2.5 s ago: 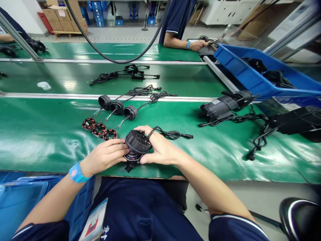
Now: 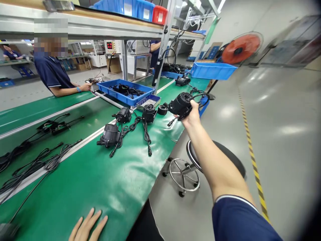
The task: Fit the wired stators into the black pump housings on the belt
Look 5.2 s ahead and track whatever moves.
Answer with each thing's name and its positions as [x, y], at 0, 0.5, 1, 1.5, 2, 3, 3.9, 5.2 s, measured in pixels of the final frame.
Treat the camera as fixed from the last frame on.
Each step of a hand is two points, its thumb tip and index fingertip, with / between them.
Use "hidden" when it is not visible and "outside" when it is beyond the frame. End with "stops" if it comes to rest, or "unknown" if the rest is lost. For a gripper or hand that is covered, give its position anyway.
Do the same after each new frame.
black pump with ribbed cap and cord: [181, 105] [172, 104] [165, 103] stops
assembled black pump with cord: [110, 135] [110, 135] [110, 135] [107, 135] [104, 134] [111, 124] [110, 123] [114, 123]

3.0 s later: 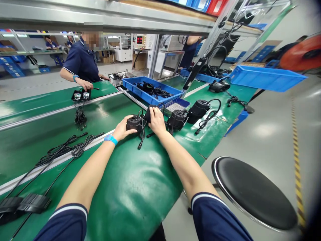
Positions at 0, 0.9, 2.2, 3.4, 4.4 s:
left hand: [136, 131]/[132, 117] [137, 130]/[134, 118] [134, 118]/[137, 115] [137, 119]/[138, 115] [137, 119]/[138, 116]
right hand: [151, 123]/[150, 108] [151, 118]/[147, 106] [150, 114]/[146, 111] [154, 120]/[148, 109] [152, 115]/[150, 107]

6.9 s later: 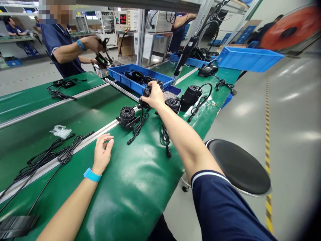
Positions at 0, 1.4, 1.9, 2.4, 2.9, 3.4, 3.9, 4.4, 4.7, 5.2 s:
assembled black pump with cord: [127, 117] [127, 117] [128, 122] [125, 123] [137, 120] [136, 120] [136, 123] stops
assembled black pump with cord: [147, 96] [143, 105] [144, 106] [144, 106] [144, 106] [144, 106] [144, 106] hidden hidden hidden
left hand: [112, 140]/[113, 139] [112, 142]/[112, 141] [132, 128]/[125, 112] [126, 122]/[119, 113] [139, 127]/[135, 112] [139, 128]/[133, 112] outside/[112, 219] outside outside outside
right hand: [143, 99]/[148, 87] [145, 100]/[142, 96] [126, 109]/[127, 109] [136, 136]/[139, 134] [145, 137]/[148, 132] [148, 132]/[150, 129] [103, 167]/[104, 164] [50, 188]/[34, 188] [57, 205]/[65, 198] [84, 226]/[93, 224]

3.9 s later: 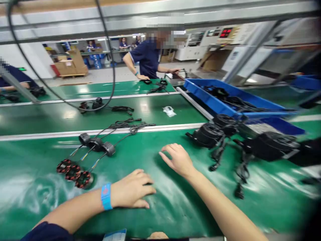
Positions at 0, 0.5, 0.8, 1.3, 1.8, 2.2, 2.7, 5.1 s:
copper stator wired to black cap: [73, 173] [73, 173] [73, 173] [73, 173] [77, 172] [80, 169] [91, 168] [89, 167]
copper stator wired to black cap: [65, 167] [65, 167] [65, 167] [65, 167] [67, 165] [73, 159] [84, 156] [82, 157]
left hand: [153, 211]/[157, 193] [65, 173]/[61, 169] [87, 184]/[86, 179] [82, 195]/[91, 186] [74, 174]/[69, 165] [78, 171]/[76, 161] [84, 169]/[84, 155] outside
right hand: [162, 153]/[162, 152] [120, 143]/[114, 137] [124, 154]/[127, 154] [139, 178]/[141, 184] [112, 134]/[114, 123] [130, 138]/[138, 136] [145, 151]/[153, 147] unknown

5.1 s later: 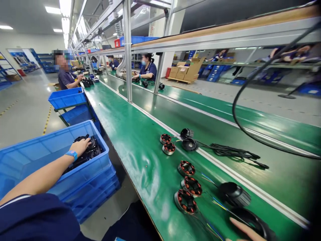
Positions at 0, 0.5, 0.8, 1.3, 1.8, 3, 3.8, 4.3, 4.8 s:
copper stator wired to black cap: [186, 202] [186, 202] [186, 202] [186, 202] [193, 215] outside outside outside [191, 235]
black pump housing with bracket: [86, 150] [96, 137] [105, 125] [144, 144] [142, 156] [204, 235] [193, 229] [189, 223] [186, 219]
black pump housing with bracket: [88, 142] [105, 125] [119, 112] [160, 129] [162, 134] stops

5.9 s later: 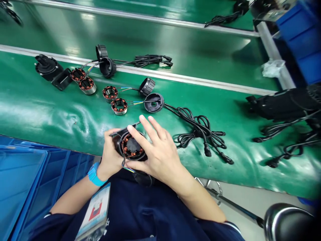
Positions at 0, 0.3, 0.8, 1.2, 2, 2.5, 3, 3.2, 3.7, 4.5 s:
copper stator wired to black cap: [132, 145] [136, 137] [136, 140] [136, 140] [139, 142] [138, 141] [150, 132] [146, 132] [148, 140] [140, 137]
black pump housing with bracket: [121, 141] [126, 134] [126, 137] [132, 141] [133, 141] [136, 143] [137, 144] [136, 146] [146, 149] [142, 142]
left hand: [140, 158]/[120, 133] [145, 157]/[126, 132] [143, 154]/[124, 129] [147, 148]/[129, 130] [148, 148]/[139, 143] [145, 153]/[138, 152] [128, 145]/[138, 139] [126, 142]/[138, 140] [153, 156]/[170, 102] [135, 142]/[146, 127]
right hand: [124, 166]/[129, 130] [128, 158]/[134, 132] [129, 155]/[134, 133] [154, 198]/[153, 184] [175, 170]/[183, 140] [152, 138]/[162, 100] [148, 147]/[150, 111] [150, 151]/[140, 117] [147, 159]/[133, 121] [140, 161]/[140, 126]

